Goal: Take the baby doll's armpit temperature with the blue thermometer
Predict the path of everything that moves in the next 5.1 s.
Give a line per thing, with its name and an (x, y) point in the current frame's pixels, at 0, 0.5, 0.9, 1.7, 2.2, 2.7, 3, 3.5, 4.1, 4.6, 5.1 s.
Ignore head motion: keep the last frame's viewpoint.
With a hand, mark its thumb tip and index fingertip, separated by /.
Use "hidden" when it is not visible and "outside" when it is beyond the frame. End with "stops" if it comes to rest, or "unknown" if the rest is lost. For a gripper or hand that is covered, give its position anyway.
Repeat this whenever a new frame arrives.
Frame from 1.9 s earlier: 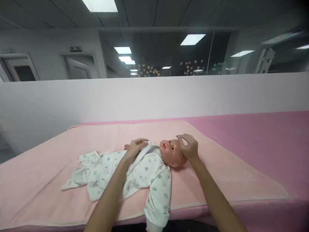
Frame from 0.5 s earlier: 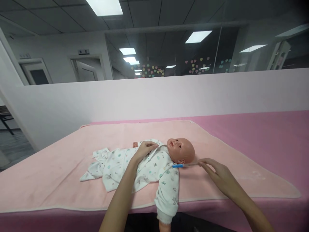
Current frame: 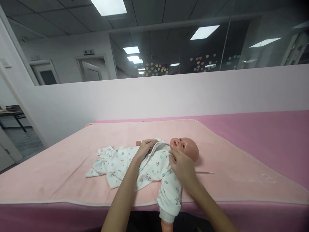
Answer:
left hand: (157, 141)/(159, 144) (162, 149)/(163, 147) (161, 149)/(163, 146) (160, 149)/(162, 150) (159, 149)/(160, 151) (161, 152)/(162, 151) (161, 152)/(162, 147) (154, 160)/(156, 146) (151, 154)/(149, 148) (152, 165)/(149, 169) (143, 160)/(144, 158)
right hand: (173, 155)/(170, 155) (167, 152)/(160, 150) (164, 151)/(160, 147) (164, 151)/(162, 149) (163, 152)/(161, 151) (165, 150)/(162, 148) (166, 150)/(164, 146) (163, 153)/(158, 148) (153, 159)/(151, 160) stops

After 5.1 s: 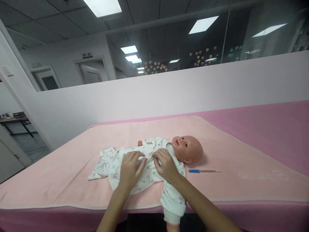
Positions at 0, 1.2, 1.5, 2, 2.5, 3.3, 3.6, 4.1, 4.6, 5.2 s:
left hand: (144, 160)/(145, 159) (150, 160)/(153, 159) (149, 162)/(152, 162) (149, 159)/(150, 161) (151, 161)/(153, 158) stops
right hand: (156, 158)/(152, 159) (156, 155)/(151, 156) (165, 162)/(162, 159) (179, 139)/(181, 145) unknown

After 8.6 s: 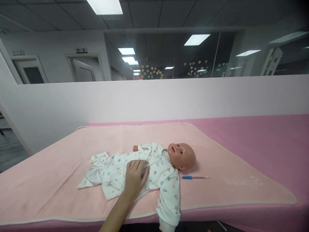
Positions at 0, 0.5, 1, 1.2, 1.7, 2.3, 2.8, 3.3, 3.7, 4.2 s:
left hand: (147, 168)/(148, 165) (137, 174)/(137, 166) (134, 172)/(138, 169) (137, 174)/(138, 171) (137, 174)/(136, 174) (136, 174)/(136, 175) (136, 175)/(135, 169) (136, 175)/(137, 170) (137, 177)/(140, 174) (138, 176)/(139, 173)
right hand: (168, 139)/(168, 138) (148, 174)/(144, 174) (141, 169)/(140, 171) stops

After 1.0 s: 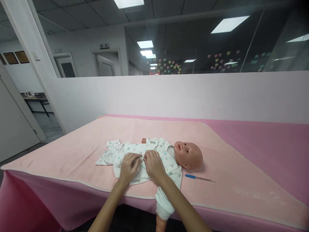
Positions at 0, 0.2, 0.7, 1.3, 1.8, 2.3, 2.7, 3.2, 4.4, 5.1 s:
left hand: (140, 159)/(143, 157) (142, 161)/(143, 160) (141, 161)/(141, 162) (141, 162)/(141, 162) (141, 162)/(140, 157) (140, 162)/(142, 158) (142, 164)/(144, 162) (142, 163)/(144, 161) (131, 157)/(133, 156) (132, 157)/(133, 155)
right hand: (146, 158)/(145, 160) (147, 156)/(145, 159) (146, 158)/(144, 159) (146, 158)/(145, 160) (146, 158)/(145, 160) (147, 158)/(145, 160) (147, 158)/(145, 159) (147, 157)/(145, 159) (210, 181)/(207, 180) (196, 178)/(198, 187)

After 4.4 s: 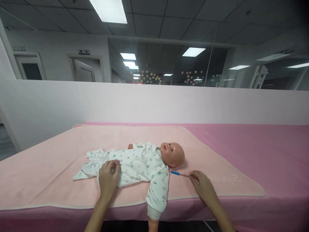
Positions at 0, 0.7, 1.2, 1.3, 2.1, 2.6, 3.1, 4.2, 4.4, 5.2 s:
blue-capped glass thermometer: (183, 175) (187, 175) (164, 148) (186, 122) (184, 129) (188, 119) (177, 161) (176, 166) (176, 168) (182, 175)
left hand: (118, 165)/(120, 164) (119, 164)/(120, 163) (119, 165)/(121, 164) (120, 166)/(122, 165) (120, 166)/(122, 167) (121, 166)/(122, 167) (120, 166)/(121, 166) (154, 154)/(155, 153) (155, 155)/(155, 154) (152, 155)/(155, 154)
right hand: (193, 175)/(191, 176) (181, 175)/(184, 183) (171, 125)/(165, 134) (174, 124)/(165, 131) (171, 134)/(164, 139) (179, 122)/(173, 125) (170, 154)/(168, 165) (174, 155)/(179, 168) (175, 155)/(178, 167) (188, 162)/(191, 164)

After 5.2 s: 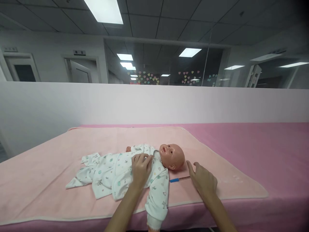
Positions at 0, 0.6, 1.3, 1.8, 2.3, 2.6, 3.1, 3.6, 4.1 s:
left hand: (151, 158)/(153, 157) (150, 159)/(151, 157) (140, 164)/(143, 160) (142, 167)/(143, 164) (140, 166)/(141, 166) (141, 167)/(141, 165) (134, 165)/(134, 165) (125, 173)/(129, 172) (125, 170)/(128, 170)
right hand: (188, 164)/(191, 166) (153, 161)/(148, 155) (154, 157)/(149, 156) (154, 157)/(150, 158) (146, 166)/(142, 165) (145, 165)/(143, 166) (147, 165)/(144, 166) stops

